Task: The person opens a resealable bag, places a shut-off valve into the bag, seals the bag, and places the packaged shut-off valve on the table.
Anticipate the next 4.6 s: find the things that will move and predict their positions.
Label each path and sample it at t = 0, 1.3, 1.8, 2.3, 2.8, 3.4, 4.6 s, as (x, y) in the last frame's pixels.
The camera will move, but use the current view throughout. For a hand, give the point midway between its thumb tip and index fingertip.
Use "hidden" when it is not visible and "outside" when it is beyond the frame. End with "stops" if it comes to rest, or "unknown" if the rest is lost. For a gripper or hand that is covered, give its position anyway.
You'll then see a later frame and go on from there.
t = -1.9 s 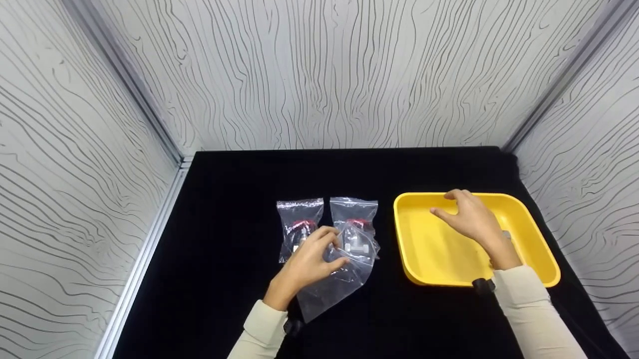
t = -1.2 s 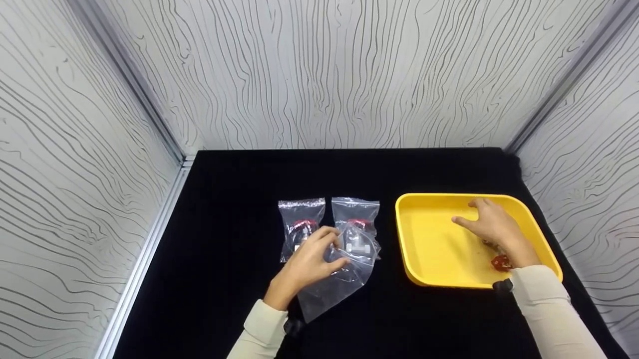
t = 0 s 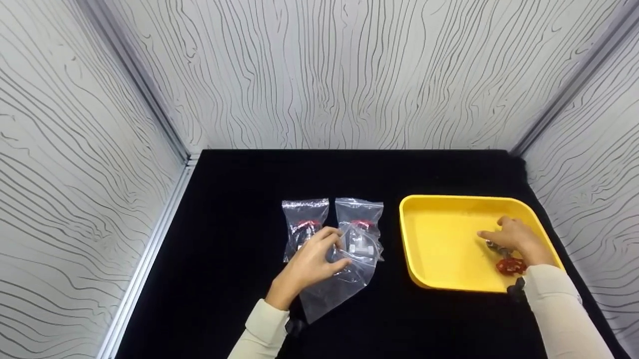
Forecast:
metal shut-off valve with red handwheel: (506, 253) (504, 250) (505, 249) (505, 247) (502, 244) (495, 235) (477, 221)
right hand: (497, 235) (502, 253) (505, 250) (499, 256) (496, 254) (489, 242) (471, 229)

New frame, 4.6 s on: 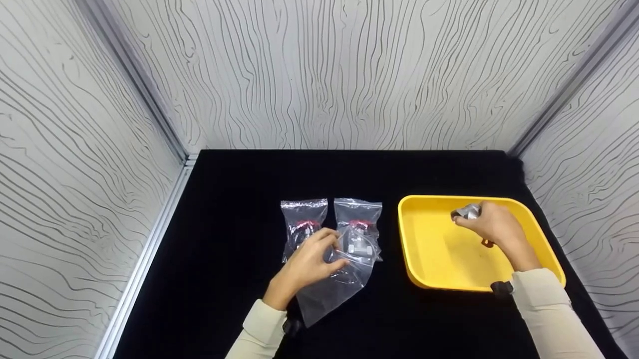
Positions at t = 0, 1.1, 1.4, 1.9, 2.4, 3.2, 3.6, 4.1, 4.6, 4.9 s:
metal shut-off valve with red handwheel: (475, 221) (458, 221) (452, 222) (438, 223) (420, 225) (393, 228) (382, 236) (373, 244) (368, 255) (366, 259)
right hand: (469, 229) (454, 229) (448, 230) (435, 232) (416, 234) (392, 241) (383, 249) (377, 259) (377, 270) (375, 273)

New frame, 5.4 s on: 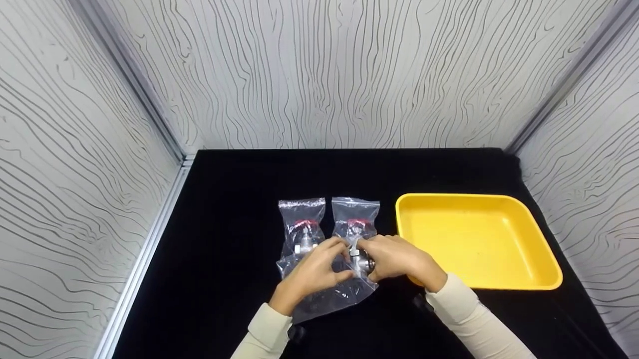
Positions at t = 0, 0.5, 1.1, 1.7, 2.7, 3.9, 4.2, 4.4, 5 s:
metal shut-off valve with red handwheel: (361, 262) (360, 265) (359, 268) (356, 268) (356, 267) (354, 269) (353, 270) stops
left hand: (359, 276) (360, 279) (358, 281) (360, 284) (358, 281) (356, 263) (357, 262) (354, 262) (349, 260)
right hand: (374, 275) (369, 277) (369, 280) (368, 283) (362, 270) (365, 281) stops

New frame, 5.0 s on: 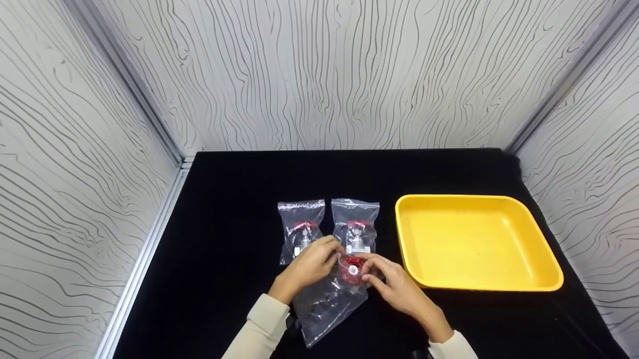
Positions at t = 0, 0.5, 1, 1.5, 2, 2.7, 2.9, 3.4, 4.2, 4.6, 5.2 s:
clear resealable plastic bag: (330, 292) (332, 296) (335, 297) (337, 288) (340, 278) (347, 253) (349, 250) (350, 251) (346, 256) stops
metal shut-off valve with red handwheel: (349, 274) (348, 275) (348, 275) (344, 280) (343, 282) (349, 264) (353, 260) (352, 264) stops
left hand: (349, 262) (342, 261) (337, 259) (330, 255) (328, 250) (330, 246) stops
right hand: (368, 280) (371, 279) (374, 273) (372, 260) (374, 249) (382, 249) (385, 247) (384, 248) (350, 250) (345, 246) (337, 246)

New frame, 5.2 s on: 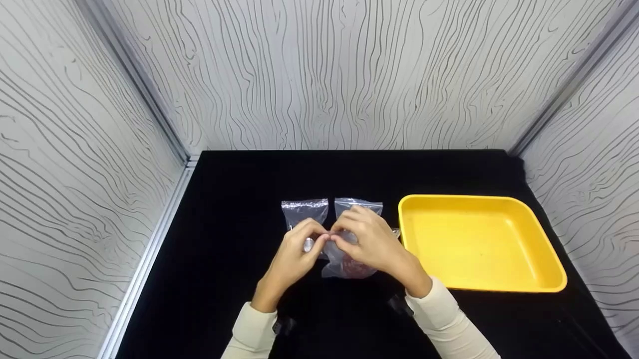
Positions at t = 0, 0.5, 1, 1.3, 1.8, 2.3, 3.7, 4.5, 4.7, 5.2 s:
right hand: (339, 244) (339, 244) (348, 245) (347, 244) (354, 246) (352, 245) (359, 243) (363, 241) (362, 241) (368, 241)

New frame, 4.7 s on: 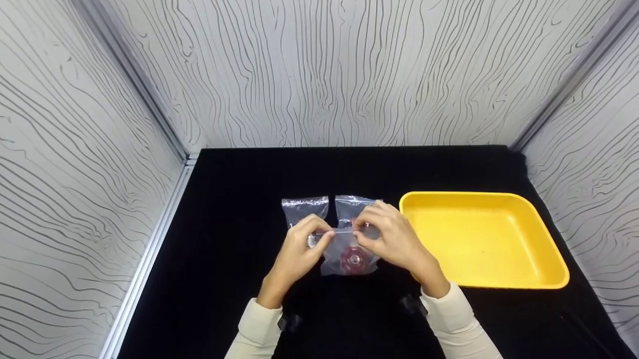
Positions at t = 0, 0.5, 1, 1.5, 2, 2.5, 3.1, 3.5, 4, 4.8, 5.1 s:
right hand: (363, 239) (369, 240) (370, 240) (377, 239) (379, 239) (384, 240) (393, 241) (393, 239) (397, 238) (382, 246) (370, 261)

